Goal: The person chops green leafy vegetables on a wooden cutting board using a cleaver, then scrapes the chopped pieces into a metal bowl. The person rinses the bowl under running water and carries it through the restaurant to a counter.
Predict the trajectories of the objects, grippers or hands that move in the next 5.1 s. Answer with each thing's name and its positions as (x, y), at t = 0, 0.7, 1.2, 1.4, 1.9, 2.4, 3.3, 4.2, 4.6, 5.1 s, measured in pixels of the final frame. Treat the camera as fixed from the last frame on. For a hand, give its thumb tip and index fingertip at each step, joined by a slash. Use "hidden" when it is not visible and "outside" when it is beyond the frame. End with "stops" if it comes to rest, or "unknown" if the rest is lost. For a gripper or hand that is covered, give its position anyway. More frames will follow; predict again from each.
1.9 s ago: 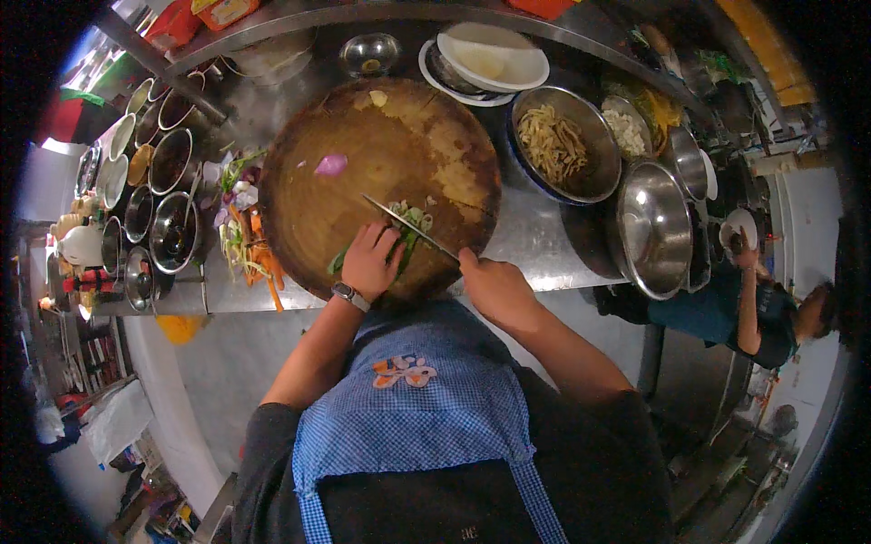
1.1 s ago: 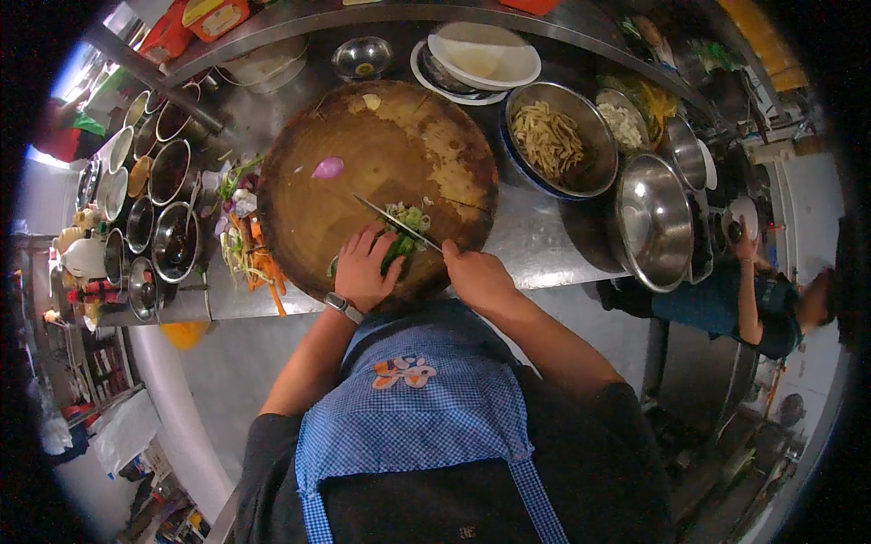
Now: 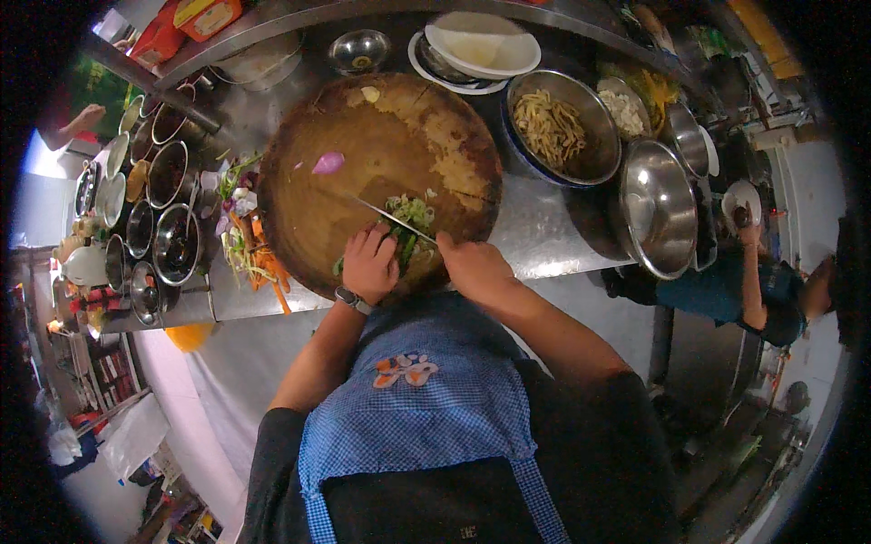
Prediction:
cleaver: (397, 222) (407, 238) (395, 220) (393, 222) (387, 221) (397, 227) (395, 231) (396, 225) (389, 210) (379, 210)
left hand: (391, 257)/(392, 242) (393, 258)/(392, 247) (396, 264)/(392, 245) (392, 258)/(388, 247) (394, 260)/(390, 248) (394, 255)/(390, 249) (392, 255)/(387, 250) (381, 244)/(379, 234) stops
right hand: (456, 264)/(453, 249) (465, 279)/(462, 262) (454, 265)/(453, 248) (464, 271)/(461, 254) (449, 263)/(448, 250) (455, 268)/(454, 256) (459, 275)/(456, 263) (453, 266)/(461, 258) (443, 249)/(450, 239) (436, 249)/(435, 235)

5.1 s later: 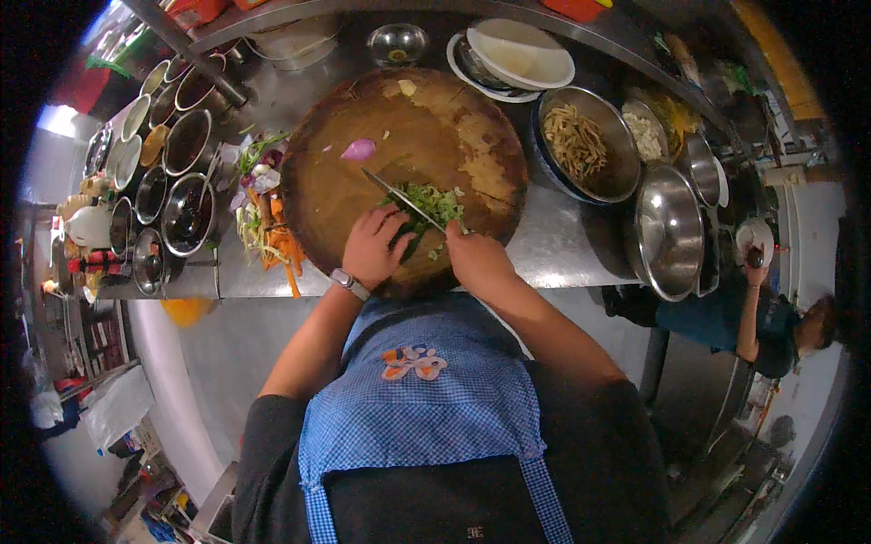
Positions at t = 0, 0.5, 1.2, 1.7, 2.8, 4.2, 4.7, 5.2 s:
cleaver: (406, 201) (413, 210) (406, 207) (405, 204) (413, 220) (411, 220) (394, 210) (396, 211)
right hand: (458, 246)/(458, 232) (475, 265)/(476, 252) (469, 262)/(469, 248) (462, 254)/(461, 240) (468, 266)/(466, 252) (463, 263)/(469, 252) (448, 251)/(449, 238) (451, 256)/(454, 243)

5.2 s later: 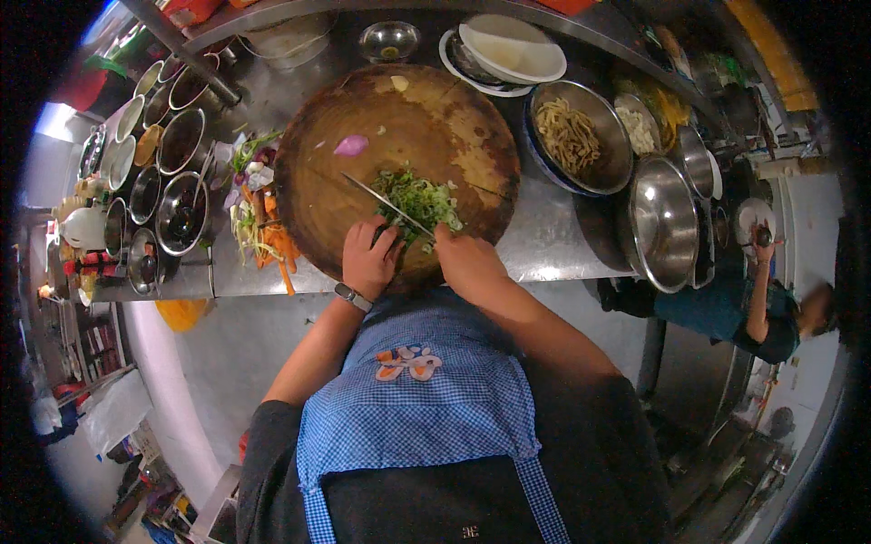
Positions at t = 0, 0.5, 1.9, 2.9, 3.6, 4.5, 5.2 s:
cleaver: (389, 205) (398, 217) (397, 218) (399, 223) (386, 217) (395, 227) (383, 215)
right hand: (446, 250)/(448, 237) (453, 258)/(453, 247) (447, 263)/(456, 253) (456, 271)/(455, 253) (436, 256)/(436, 241) (450, 272)/(449, 259) (435, 260)/(437, 250)

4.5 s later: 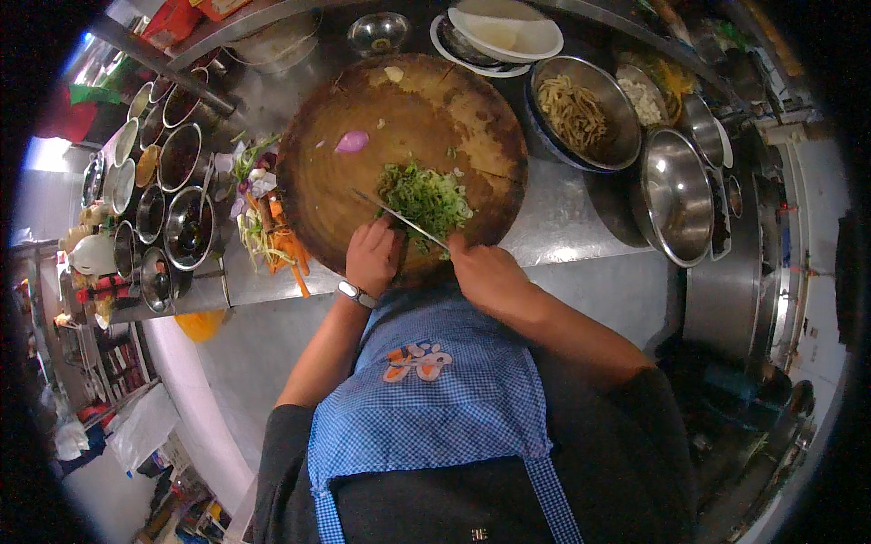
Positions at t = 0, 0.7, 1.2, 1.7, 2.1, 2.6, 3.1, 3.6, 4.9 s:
cleaver: (404, 220) (391, 209) (394, 221) (388, 219) (385, 209) (381, 212) (383, 220) (386, 219) (378, 204)
left hand: (396, 243)/(395, 235) (392, 245)/(395, 230) (386, 249)/(391, 233) (383, 252)/(387, 238) (384, 249)/(388, 238) (379, 248)/(381, 235) (382, 251)/(384, 237) (378, 252)/(384, 238) (399, 251)/(395, 239)
right hand: (464, 262)/(463, 248) (448, 250)/(449, 239) (459, 259)/(457, 241) (455, 254)/(455, 243) (443, 247)/(447, 235) (441, 248)/(441, 226) (451, 258)/(448, 237) (448, 255)/(447, 238) (425, 238)/(437, 228)

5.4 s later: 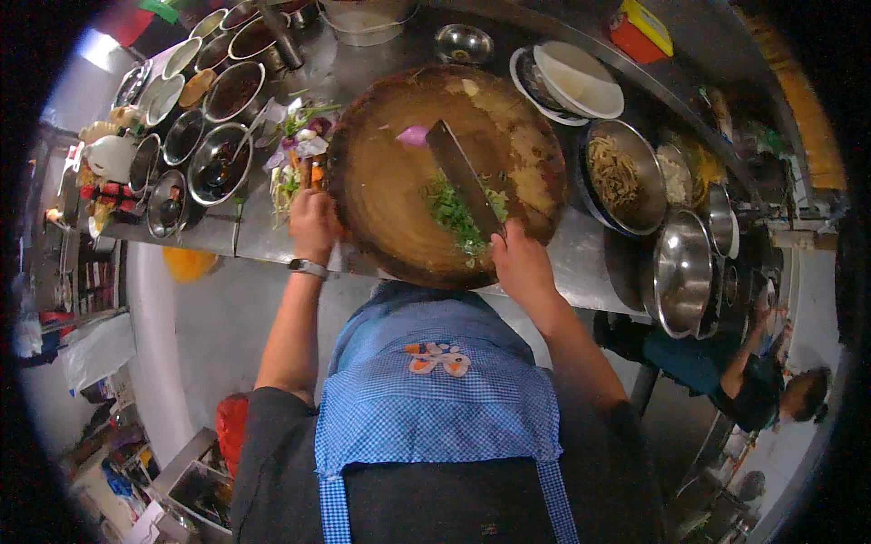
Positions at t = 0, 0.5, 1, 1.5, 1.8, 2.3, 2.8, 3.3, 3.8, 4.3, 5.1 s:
cleaver: (465, 181) (459, 181) (498, 184) (487, 173) (476, 178) (461, 176) (449, 184) (440, 195) (435, 201) (470, 249) (476, 171)
green leafy vegetables: (464, 215) (464, 215) (464, 215) (464, 215) (464, 215) (464, 215) (464, 215) (464, 215) (464, 215) (461, 203) (449, 191)
piece of red onion: (412, 136) (412, 136) (415, 117) (402, 95) stops
left hand: (331, 206)/(327, 200) (345, 164)/(344, 150) (415, 125)/(418, 111) (431, 139)/(444, 134) (391, 157)/(396, 147) (309, 266)/(311, 257) (321, 350)/(321, 346) (327, 332)/(328, 328) (326, 346)/(327, 342) (327, 343)/(328, 339) (322, 337)/(324, 333)
right hand: (495, 239)/(507, 234) (491, 247)/(496, 234) (506, 248)/(516, 241) (504, 236)/(510, 223) (499, 230)/(509, 225) (502, 225)/(510, 215) (499, 223)/(507, 215) (491, 228)/(498, 220) (494, 231)/(497, 222) (529, 238)/(531, 232) (497, 237)/(506, 217)

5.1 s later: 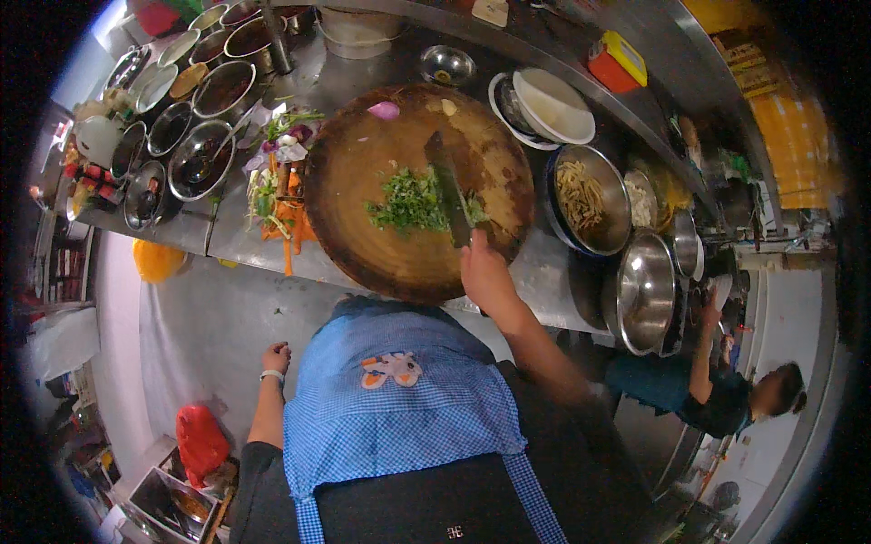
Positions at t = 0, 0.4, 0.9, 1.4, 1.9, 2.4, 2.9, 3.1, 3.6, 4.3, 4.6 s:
cleaver: (448, 188) (452, 193) (454, 191) (430, 195) (414, 189) (462, 199) (468, 200) (448, 194) (432, 187) (420, 183) (426, 175)
left hand: (287, 347)/(288, 344) (287, 335)/(288, 332) (286, 334)/(287, 331) (285, 334)/(287, 332) (287, 334)/(288, 331) (286, 328)/(288, 328) (287, 323)/(289, 321) (288, 328)/(290, 326) (288, 335)/(288, 332) stops
right hand: (464, 251)/(474, 233) (469, 252)/(480, 232) (466, 251)/(475, 236) (454, 251)/(461, 239) (445, 253)/(451, 237) (474, 264)/(484, 253) (467, 257)/(476, 252) (459, 252)/(469, 246) (453, 244)/(462, 234) (442, 244)/(450, 230) (447, 239)/(455, 226)

